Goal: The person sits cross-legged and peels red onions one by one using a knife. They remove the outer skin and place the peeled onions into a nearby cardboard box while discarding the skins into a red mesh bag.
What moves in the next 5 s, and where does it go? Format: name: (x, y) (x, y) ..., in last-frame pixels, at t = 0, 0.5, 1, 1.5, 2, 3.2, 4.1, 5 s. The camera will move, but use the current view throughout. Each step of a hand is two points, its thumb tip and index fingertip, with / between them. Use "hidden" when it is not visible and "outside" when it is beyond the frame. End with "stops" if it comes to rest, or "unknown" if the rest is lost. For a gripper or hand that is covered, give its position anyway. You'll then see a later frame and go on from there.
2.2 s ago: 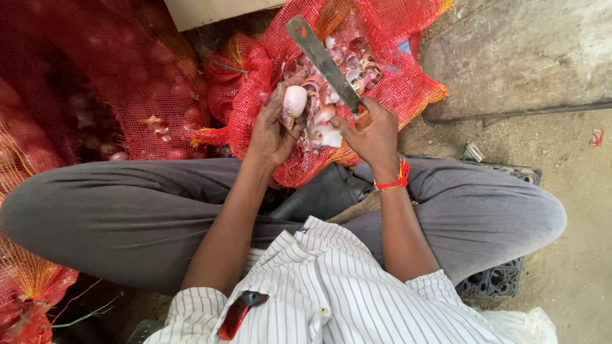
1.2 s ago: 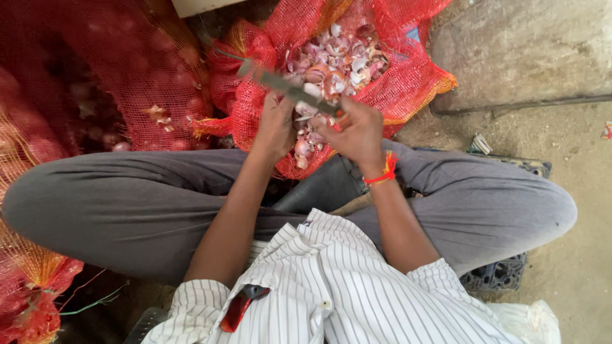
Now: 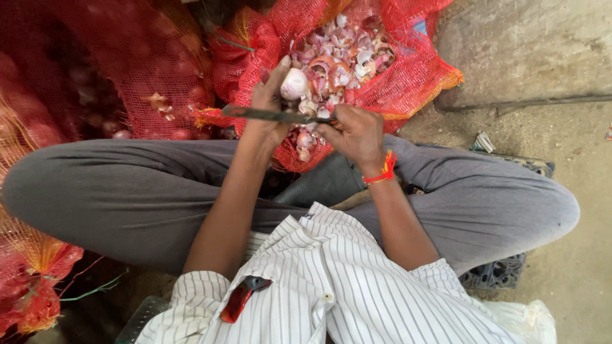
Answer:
long knife with orange handle: (282, 117) (317, 61) (282, 108) (329, 43) (394, 14) (399, 65) (395, 39) (435, 35)
small pale peeled onion: (294, 84) (322, 97) (309, 79) (303, 84) (284, 61) hidden hidden hidden
larger red onion: hidden hidden hidden hidden hidden hidden (117, 115) outside
left hand: (284, 58)/(298, 65) (309, 74)/(326, 78) (298, 59)/(313, 65) (291, 71)/(300, 73) (267, 45)/(289, 56) unknown
right hand: (317, 123)/(346, 123) (322, 106)/(348, 94) (322, 115)/(340, 116) (342, 89)/(353, 91) (383, 72)/(374, 97) (409, 66)/(389, 88) (393, 64)/(376, 95) (415, 83)/(396, 104)

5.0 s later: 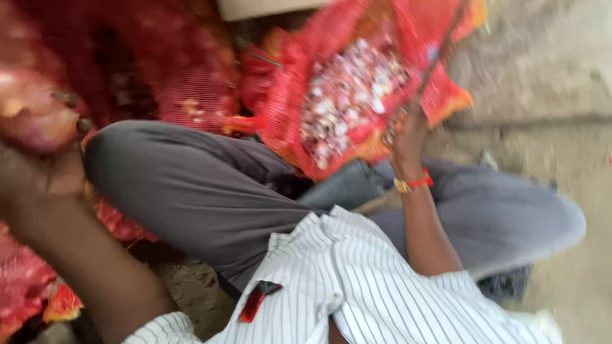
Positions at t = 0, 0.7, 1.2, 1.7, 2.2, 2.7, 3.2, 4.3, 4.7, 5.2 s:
long knife with orange handle: (435, 62) (434, 70) (360, 68) (329, 89) (344, 83) (337, 71) (386, 58) (333, 79) (333, 81) (316, 85)
larger red onion: (36, 117) (338, 119) (336, 106) (343, 123) (344, 120) (338, 115) (329, 115) (337, 124) (335, 119) (332, 120)
left hand: outside/(20, 66) (332, 95)/(344, 101) (322, 87)/(340, 100) (332, 101)/(348, 104) (324, 102)/(346, 107) (331, 91)/(352, 97) (324, 94)/(334, 99) (319, 104)/(344, 106) (316, 105)/(339, 105) (316, 90)/(344, 100)
right hand: (418, 103)/(400, 122) (420, 99)/(402, 118) (353, 120)/(360, 117) (331, 138)/(363, 112) (344, 126)/(346, 126) (351, 118)/(350, 140) (386, 99)/(386, 108) (329, 135)/(352, 114) (338, 127)/(339, 126) (335, 126)/(343, 140)

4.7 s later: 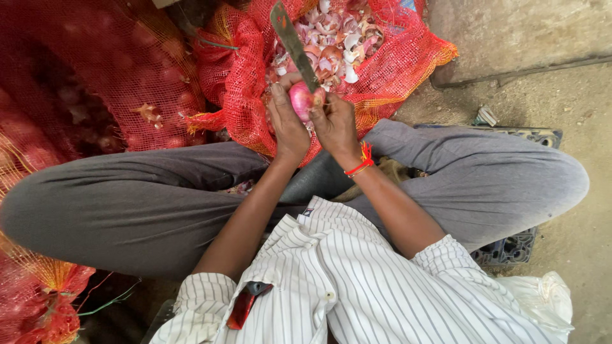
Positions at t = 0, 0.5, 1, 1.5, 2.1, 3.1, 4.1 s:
long knife with orange handle: (298, 55) (282, 62) (294, 43) (310, 27) (312, 42) (271, 100) (320, 54)
larger red onion: (303, 99) (303, 100) (302, 90) (311, 84) (299, 85) (300, 77) (308, 84)
left hand: (277, 86)/(306, 82) (279, 69)/(314, 76) (276, 69)/(308, 61) (306, 86)/(303, 72) (275, 66)/(300, 65) (277, 67)/(292, 64) (285, 77)/(306, 63)
right hand: (308, 107)/(314, 105) (307, 106)/(320, 120) (319, 93)/(326, 119) (332, 83)/(349, 103) (334, 83)/(352, 87) (297, 121)/(321, 116) (323, 101)/(341, 88)

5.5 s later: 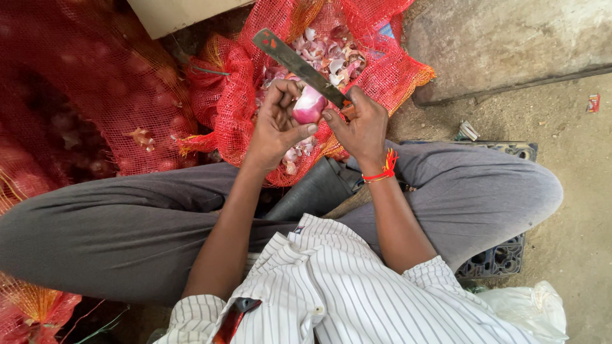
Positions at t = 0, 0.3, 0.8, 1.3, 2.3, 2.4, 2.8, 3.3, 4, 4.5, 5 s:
long knife with orange handle: (305, 73) (306, 70) (302, 82) (316, 71) (292, 95) (296, 78) (294, 84) (290, 88) (285, 82) (270, 142) (286, 78)
larger red onion: (309, 105) (309, 107) (304, 105) (300, 102) (307, 116) (307, 114) (308, 114) (302, 115) (299, 118) (273, 101) (298, 112)
left hand: (315, 129)/(296, 96) (317, 133)/(302, 95) (306, 113)/(303, 89) (302, 123)/(290, 90) (319, 142)/(314, 85) (317, 142)/(314, 85) (317, 140)/(312, 85) (322, 139)/(309, 99) (277, 94)/(296, 98) (249, 83)/(277, 95) (283, 93)/(299, 98)
right hand: (319, 110)/(347, 109) (318, 110)/(351, 108) (319, 113)/(335, 115) (321, 114)/(342, 108) (310, 120)/(343, 113) (311, 121)/(345, 113) (311, 120)/(346, 114) (315, 112)/(337, 114) (316, 110)/(323, 114) (307, 141)/(331, 137) (304, 118)/(331, 110)

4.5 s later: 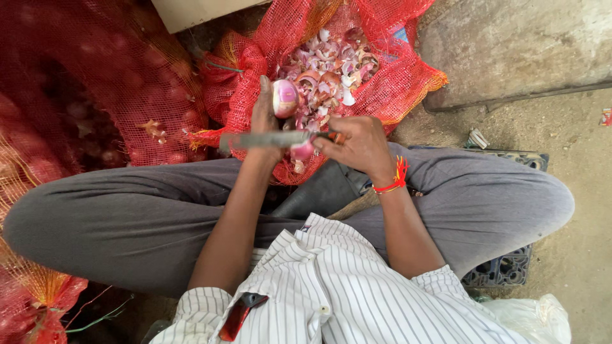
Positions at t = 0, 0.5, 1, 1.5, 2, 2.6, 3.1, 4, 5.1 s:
long knife with orange handle: (279, 140) (299, 76) (275, 140) (302, 76) (283, 99) (330, 66) (294, 79) (300, 78) (289, 93)
larger red onion: (284, 98) (309, 110) (286, 96) (305, 109) (304, 100) (293, 102) (309, 103) (307, 106) (303, 103)
left hand: (261, 80)/(288, 92) (295, 91)/(310, 96) (264, 73)/(286, 82) (289, 92)/(311, 93) (285, 90)/(303, 91) (279, 88)/(302, 88) (289, 87)/(305, 83) (295, 91)/(299, 90) (285, 90)/(305, 95)
right hand: (316, 140)/(340, 137) (315, 117)/(342, 110) (309, 140)/(328, 135) (315, 119)/(341, 106) (320, 115)/(325, 112) (329, 114)/(353, 106) (307, 121)/(344, 112) (315, 112)/(350, 117) (310, 118)/(345, 116)

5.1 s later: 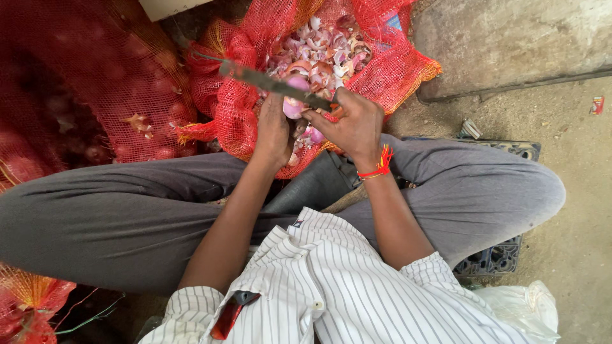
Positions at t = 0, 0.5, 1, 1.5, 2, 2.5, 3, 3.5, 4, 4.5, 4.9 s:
long knife with orange handle: (281, 88) (286, 80) (295, 64) (283, 78) (277, 96) (283, 81) (288, 71) (278, 91) (298, 71) (317, 47) (344, 30)
larger red onion: (295, 97) (297, 100) (298, 99) (298, 101) (300, 98) (300, 103) (298, 101) (294, 99) (293, 98) (277, 92) (262, 85)
left hand: (277, 84)/(298, 89) (279, 84)/(300, 84) (280, 87)/(299, 83) (280, 87)/(297, 80) (281, 92)/(289, 83) (283, 84)/(295, 81) (280, 83)/(289, 87) (281, 83)/(286, 85) (274, 79)/(286, 85) (242, 78)/(290, 91) (238, 73)/(271, 90)
right hand: (303, 113)/(339, 110) (304, 112)/(340, 109) (309, 106)/(340, 103) (303, 109)/(339, 106) (309, 109)/(339, 111) (302, 115)/(338, 108) (302, 111)/(338, 108) (305, 109)/(337, 110) (312, 102)/(343, 107) (331, 89)/(339, 86) (338, 86)/(341, 89)

